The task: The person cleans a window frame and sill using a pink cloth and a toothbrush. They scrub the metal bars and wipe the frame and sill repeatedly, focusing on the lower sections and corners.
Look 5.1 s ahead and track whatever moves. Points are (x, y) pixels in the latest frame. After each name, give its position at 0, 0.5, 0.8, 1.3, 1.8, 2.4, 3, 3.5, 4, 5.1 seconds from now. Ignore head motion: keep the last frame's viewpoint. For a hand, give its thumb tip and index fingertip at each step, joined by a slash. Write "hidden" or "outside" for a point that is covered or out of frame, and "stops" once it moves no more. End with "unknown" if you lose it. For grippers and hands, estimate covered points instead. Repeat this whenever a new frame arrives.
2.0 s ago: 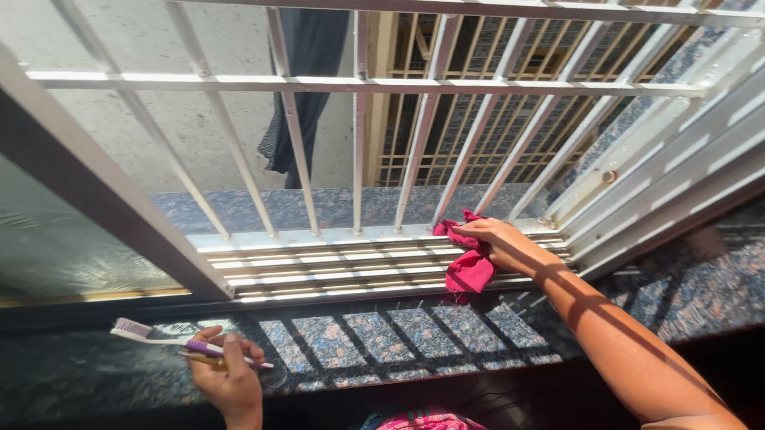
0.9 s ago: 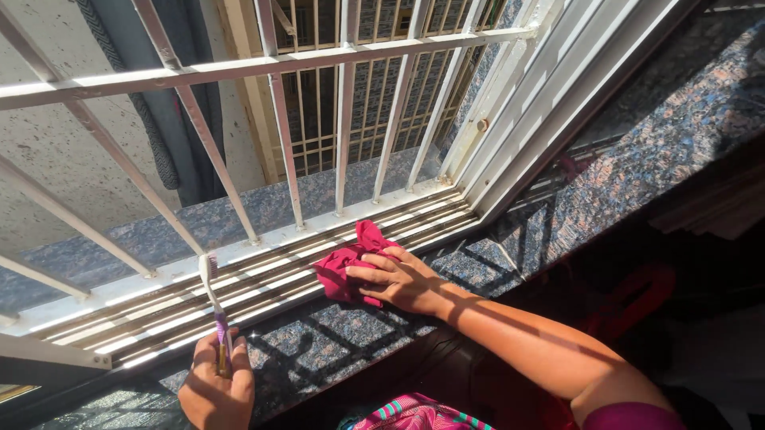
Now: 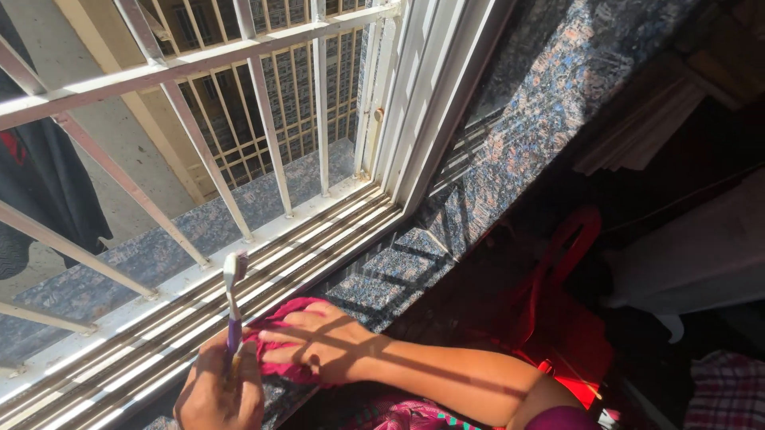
pink cloth: (281, 334) (425, 241) (455, 273) (278, 302) (370, 228) (364, 231) (353, 225) (322, 224) (338, 238) (402, 261)
purple and white toothbrush: (234, 314) (312, 289) (246, 302) (212, 315) (166, 332) (224, 272) (245, 261) (240, 261) (237, 261) (247, 271)
yellow screwdriver: hidden hidden hidden hidden (169, 371) (217, 300) (237, 285) (230, 285) (231, 285) (239, 293)
left hand: (246, 354)/(234, 341) (309, 327)/(298, 313) (250, 336)/(242, 320) (217, 357)/(208, 341) (170, 373)/(156, 359) (209, 309)/(199, 297) (222, 287)/(219, 273) (221, 289)/(216, 273) (219, 289)/(212, 274) (225, 295)/(223, 279)
right hand: (300, 371)/(270, 360) (420, 264)/(428, 257) (465, 261)/(461, 251) (304, 312)/(270, 299) (377, 220)/(374, 200) (369, 209)/(364, 189) (361, 223)/(344, 208) (331, 247)/(328, 247) (336, 219)/(323, 213) (414, 241)/(409, 221)

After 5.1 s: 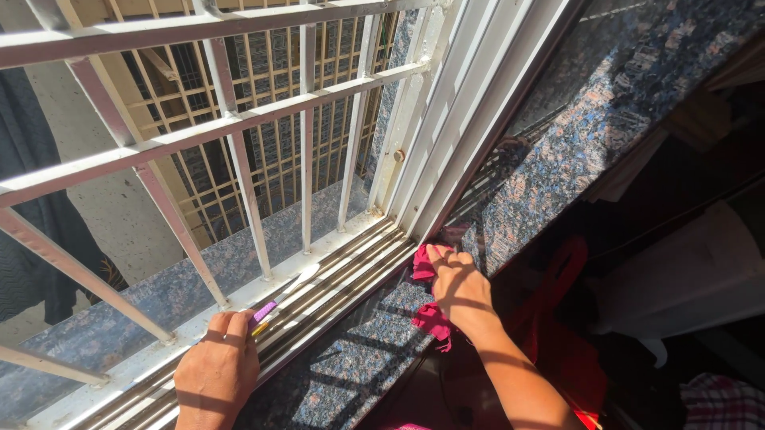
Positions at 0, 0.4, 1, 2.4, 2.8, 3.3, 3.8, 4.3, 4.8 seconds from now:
pink cloth: (427, 293) (393, 340) (361, 303) outside outside outside outside outside outside
purple and white toothbrush: (270, 307) (274, 304) (269, 308) outside stops
yellow screwdriver: (259, 330) (260, 328) (259, 336) outside outside stops
left hand: (251, 334)/(249, 316) (253, 336)/(255, 311) (232, 340)/(239, 324) outside outside outside outside outside outside
right hand: (438, 273)/(432, 253) (419, 350)/(384, 336) (383, 320)/(358, 298) outside outside outside outside outside outside

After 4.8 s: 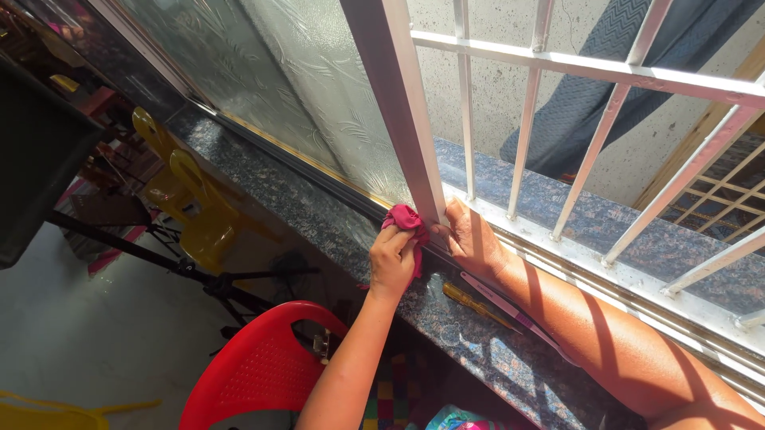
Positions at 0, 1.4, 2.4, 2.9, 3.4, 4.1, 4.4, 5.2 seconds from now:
pink cloth: (404, 228) (349, 225) (378, 216) (375, 207) (355, 199) (334, 188) (323, 180) (349, 329)
left hand: (412, 239)/(416, 226) (367, 217)/(368, 220) (390, 223)/(392, 217) (383, 207)/(374, 205) (355, 184)/(347, 181) (322, 175)/(318, 175) (311, 170)/(308, 167) (322, 310)/(329, 294)
right hand: (436, 225)/(430, 200) (431, 220)/(429, 199) (433, 223)/(427, 202) (433, 220)/(429, 202) (431, 214)/(428, 195) (431, 215)/(425, 193) (434, 213)/(429, 196) (442, 208)/(440, 197)

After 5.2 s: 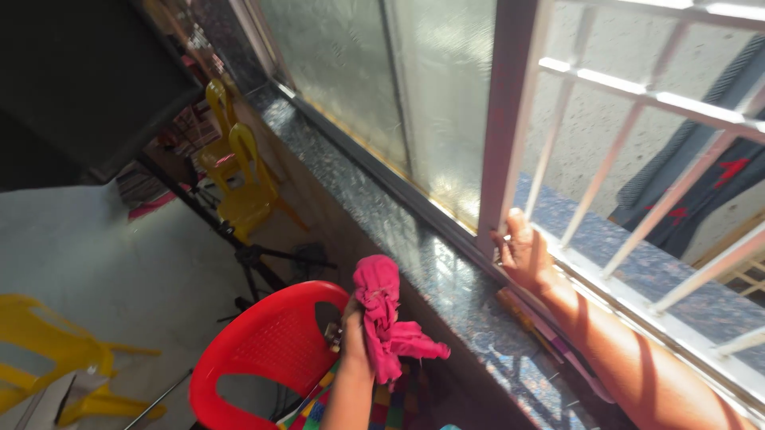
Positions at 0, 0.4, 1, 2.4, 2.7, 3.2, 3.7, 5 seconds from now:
pink cloth: (385, 318) (405, 45) outside (434, 302) (445, 267) outside outside (503, 59)
left hand: (365, 293)/(374, 281) (390, 15)/outside outside (448, 274)/(460, 268) (452, 233)/(457, 211) outside outside outside
right hand: (500, 228)/(500, 218) (499, 234)/(500, 218) (494, 236)/(497, 217) (513, 246)/(488, 226) (512, 242)/(496, 220) (491, 136)/(530, 73) (496, 125)/(515, 77) (489, 124)/(516, 75)

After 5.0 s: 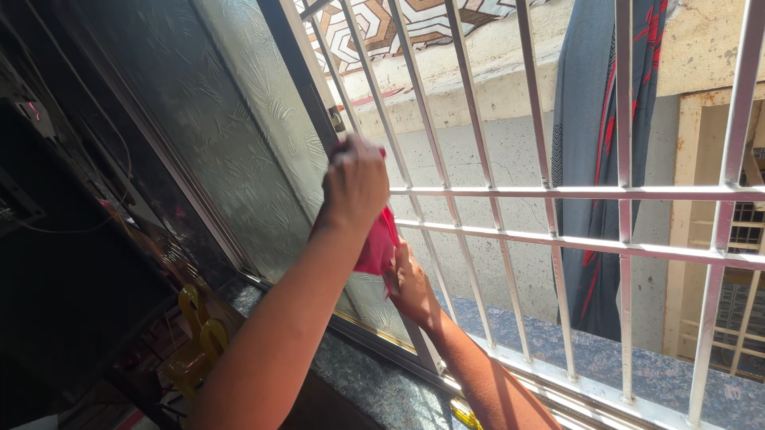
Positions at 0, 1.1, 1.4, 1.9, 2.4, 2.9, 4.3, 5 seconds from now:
pink cloth: (373, 227) (377, 251) (405, 304) (389, 392) (375, 273) (403, 325) (390, 377) (409, 380)
left hand: (376, 157)/(362, 154) (369, 238)/(369, 209) (398, 296)/(402, 269) (387, 361)/(410, 342) (361, 246)/(356, 220) (395, 328)/(399, 310) (408, 383)/(415, 370) (425, 384)/(424, 366)
right hand: (382, 266)/(388, 233) (393, 275)/(389, 234) (423, 271)/(394, 244) (411, 261)/(401, 238) (408, 274)/(402, 248) (394, 253)/(394, 229) (397, 259)/(405, 236) (402, 260)/(405, 238)

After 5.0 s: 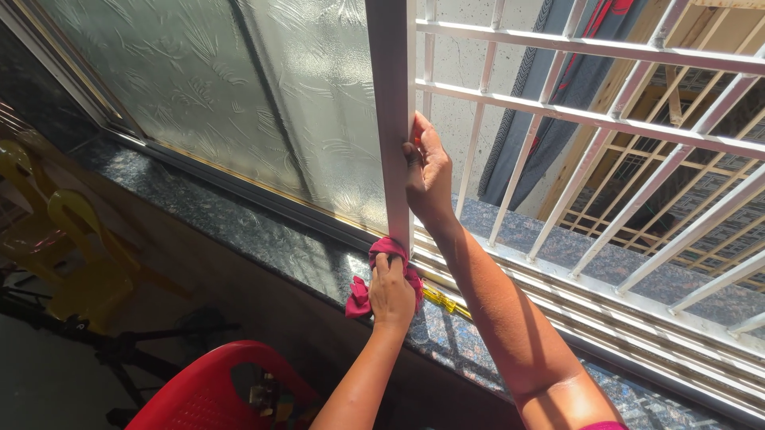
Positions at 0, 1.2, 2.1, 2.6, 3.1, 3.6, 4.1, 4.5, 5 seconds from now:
pink cloth: (384, 272) (379, 278) (386, 289) (401, 296) (412, 288) (448, 280) (429, 283) (444, 292) (522, 310)
left hand: (401, 275)/(400, 258) (393, 278)/(392, 264) (384, 270)/(386, 253) (407, 280)/(416, 260) (434, 277)/(443, 260) (457, 286)/(473, 275) (449, 258)/(447, 254) (471, 276)/(466, 277) (560, 317)/(560, 315)
right hand: (408, 142)/(409, 113) (420, 144)/(420, 110) (443, 182)/(444, 153) (533, 289)/(514, 274) (565, 329)/(548, 308) (587, 342)/(573, 323) (624, 360)/(612, 340) (614, 360)/(604, 340) (604, 361)/(603, 348)

